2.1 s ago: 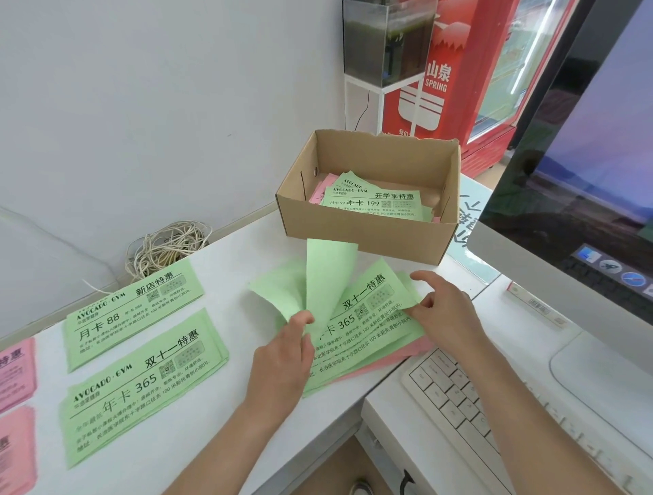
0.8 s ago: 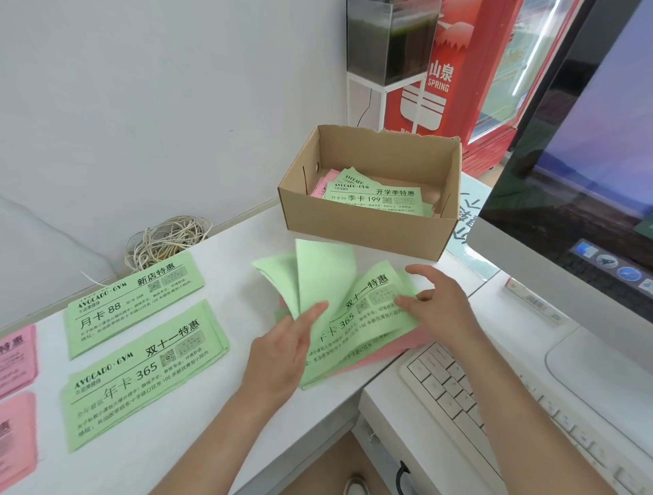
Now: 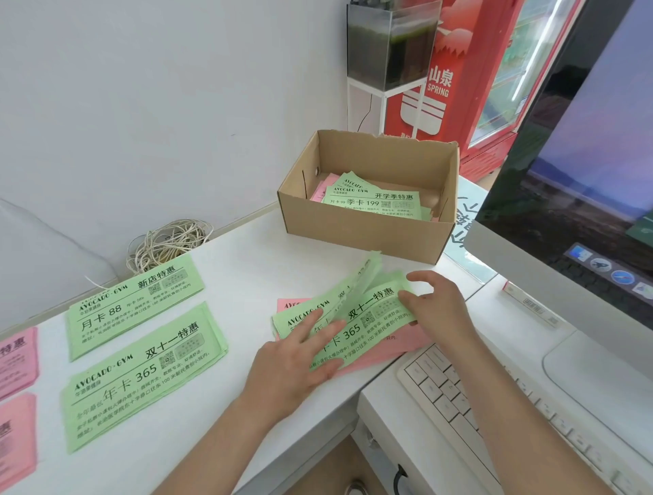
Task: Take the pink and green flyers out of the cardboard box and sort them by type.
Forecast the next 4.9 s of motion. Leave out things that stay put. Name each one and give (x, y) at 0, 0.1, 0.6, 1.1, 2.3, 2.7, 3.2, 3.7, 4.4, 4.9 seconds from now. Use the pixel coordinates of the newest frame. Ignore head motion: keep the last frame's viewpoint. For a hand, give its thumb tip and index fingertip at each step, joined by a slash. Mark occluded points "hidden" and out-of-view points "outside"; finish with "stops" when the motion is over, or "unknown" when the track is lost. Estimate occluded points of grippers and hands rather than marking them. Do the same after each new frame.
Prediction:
bunch of green 365 flyers: (349, 319) (348, 320) (351, 317) (305, 316) (136, 373) (146, 364) stops
bunch of pink 365 flyers: (383, 346) (383, 346) (383, 346) (383, 346) (383, 346) (383, 346) (383, 346) (344, 329) (355, 327) (349, 321)
left hand: (339, 356)/(343, 315) (342, 368)/(344, 313) (326, 354)/(327, 357) (275, 350)/(224, 300) (75, 414)/(28, 362) (118, 408)/(118, 373) (201, 411)/(205, 386) (330, 351)/(324, 318) (332, 386)/(323, 333) (302, 319)/(305, 281)
right hand: (400, 288)/(404, 276) (403, 285)/(404, 274) (385, 279)/(387, 279) (367, 300)/(351, 287) (189, 345)/(197, 299) (194, 367)/(200, 313) (287, 346)/(287, 286) (380, 350)/(376, 281) (409, 302)/(408, 275) (400, 282)/(404, 267)

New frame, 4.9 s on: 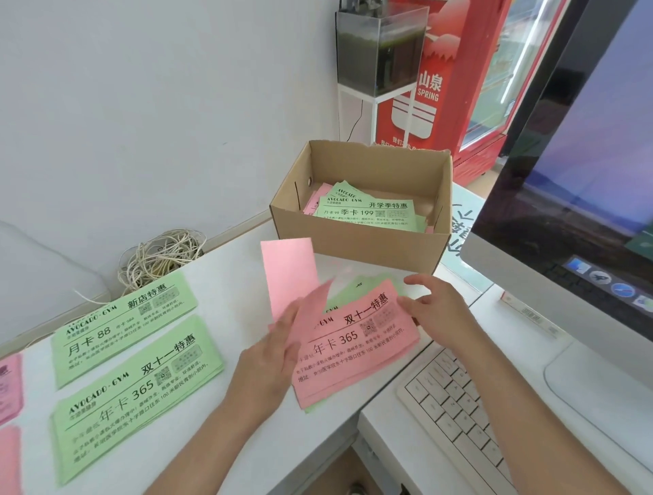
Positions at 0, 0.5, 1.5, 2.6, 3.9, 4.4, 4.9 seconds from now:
bunch of pink 365 flyers: (347, 337) (345, 328) (345, 332) (226, 398) outside outside outside
green 88 flyer: (359, 289) (359, 289) (359, 289) (359, 289) (359, 289) (359, 289) (331, 326)
left hand: (299, 338)/(300, 298) (313, 350)/(315, 306) (311, 372)/(324, 355) outside outside outside/(170, 480) (308, 376)/(292, 332)
right hand: (398, 296)/(400, 279) (393, 273)/(405, 276) (395, 302)/(385, 304) (214, 425)/(197, 389) outside (288, 403)/(279, 351) (326, 378)/(303, 341)

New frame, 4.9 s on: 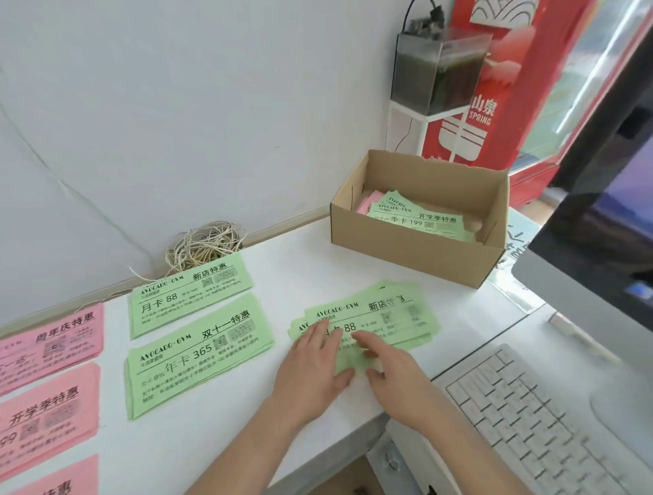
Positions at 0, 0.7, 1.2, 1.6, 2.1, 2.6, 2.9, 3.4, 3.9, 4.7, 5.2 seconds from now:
green 88 flyer: (373, 322) (367, 321) (357, 282) (331, 279) (332, 281) (219, 213) (205, 258) (199, 281) (193, 291) stops
green 199 flyer: hidden (362, 297) (371, 295) (367, 315) (361, 314) (351, 314) (302, 297) (259, 339) (244, 366) (214, 429) (214, 429)
bunch of green 199 flyers: hidden (372, 338) (372, 338) (372, 338) (372, 338) (372, 338) (372, 338) (372, 338) (372, 338) (355, 331) (370, 323)
left hand: (352, 363)/(340, 321) (341, 337)/(332, 342) (308, 333)/(333, 281) (339, 336)/(330, 307) (338, 339)/(333, 314) (202, 252)/(179, 194) (146, 295)/(172, 260) (160, 301)/(166, 277) (228, 404)/(224, 325) (311, 401)/(308, 353) (365, 353)/(353, 327)
right hand: (370, 366)/(351, 329) (432, 291)/(424, 291) (427, 298)/(421, 298) (430, 278)/(414, 302) (410, 302)/(403, 290) (406, 291)/(396, 273) (364, 294)/(348, 280) (319, 328)/(307, 319) (298, 370)/(287, 363) (389, 333)/(405, 295) (414, 306)/(424, 327)

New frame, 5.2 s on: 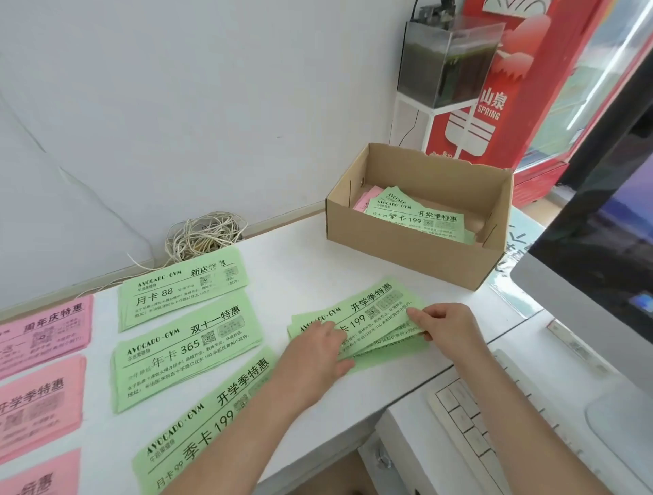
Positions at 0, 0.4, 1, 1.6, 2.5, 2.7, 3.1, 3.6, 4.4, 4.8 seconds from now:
bunch of green 199 flyers: (362, 324) (359, 324) (359, 324) (359, 321) (354, 326) (352, 322) (355, 312) (345, 319) (352, 318) (342, 319)
left hand: (354, 355)/(344, 328) (314, 324)/(309, 330) (318, 332)/(311, 335) (344, 348)/(341, 312) (336, 340)/(305, 348) (323, 325)/(311, 330) (350, 343)/(341, 309) (306, 327)/(313, 272) (355, 357)/(340, 319) (308, 317)/(307, 318)
right hand: (407, 308)/(416, 330) (415, 321)/(413, 323) (415, 321)/(411, 298) (398, 291)/(406, 283) (419, 304)/(405, 303) (420, 302)/(406, 302) (409, 295)/(406, 275) (398, 317)/(409, 285) (397, 296)/(417, 315) (402, 284)/(420, 316)

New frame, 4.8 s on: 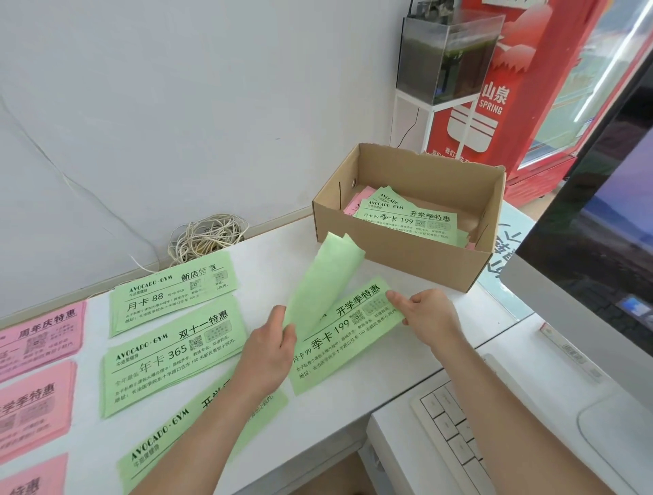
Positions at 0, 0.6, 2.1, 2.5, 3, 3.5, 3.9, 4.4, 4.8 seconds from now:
bunch of green 199 flyers: (337, 322) (347, 324) (243, 430) (241, 421) (251, 415) stops
left hand: (291, 322)/(290, 323) (324, 368)/(323, 346) outside/(173, 435) outside/(161, 433) (111, 401)/(136, 379) (322, 234)/(336, 215) (353, 204)/(361, 206) (357, 247)/(390, 215) (369, 210)/(384, 210)
right hand: (388, 287)/(407, 320) (392, 313)/(388, 303) (245, 492)/(201, 402) (243, 466)/(213, 402) (285, 350)/(276, 323) (384, 254)/(376, 229) (395, 222)/(398, 195) (395, 264)/(393, 217) (406, 231)/(404, 221)

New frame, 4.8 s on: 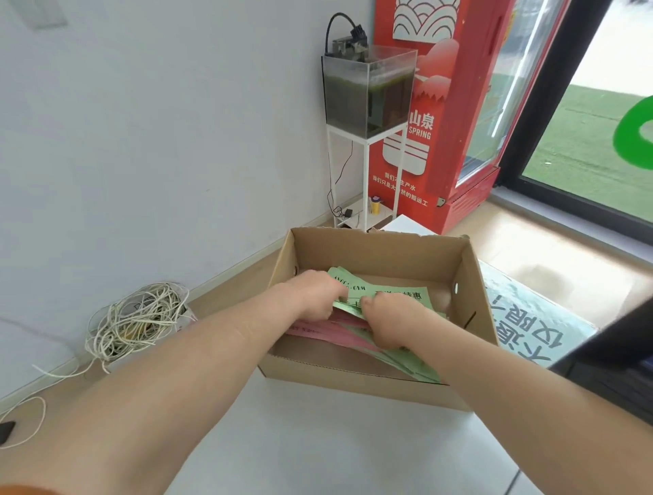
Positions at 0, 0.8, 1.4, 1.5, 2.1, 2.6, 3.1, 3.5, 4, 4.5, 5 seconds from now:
bunch of green and pink flyers: (367, 306) (373, 257) outside outside outside outside outside outside outside outside outside
left hand: (328, 303)/(345, 295) (346, 246)/(346, 248) outside outside outside/(296, 490) outside/(249, 478) outside/(306, 492) outside outside/(294, 488) outside/(249, 485) outside/(278, 473)
right hand: (379, 324)/(371, 307) (404, 268)/(385, 252) outside outside outside/(387, 453) outside/(385, 456) outside/(384, 457) outside/(412, 461) outside/(408, 455) outside/(396, 457) (401, 485)/(399, 485)

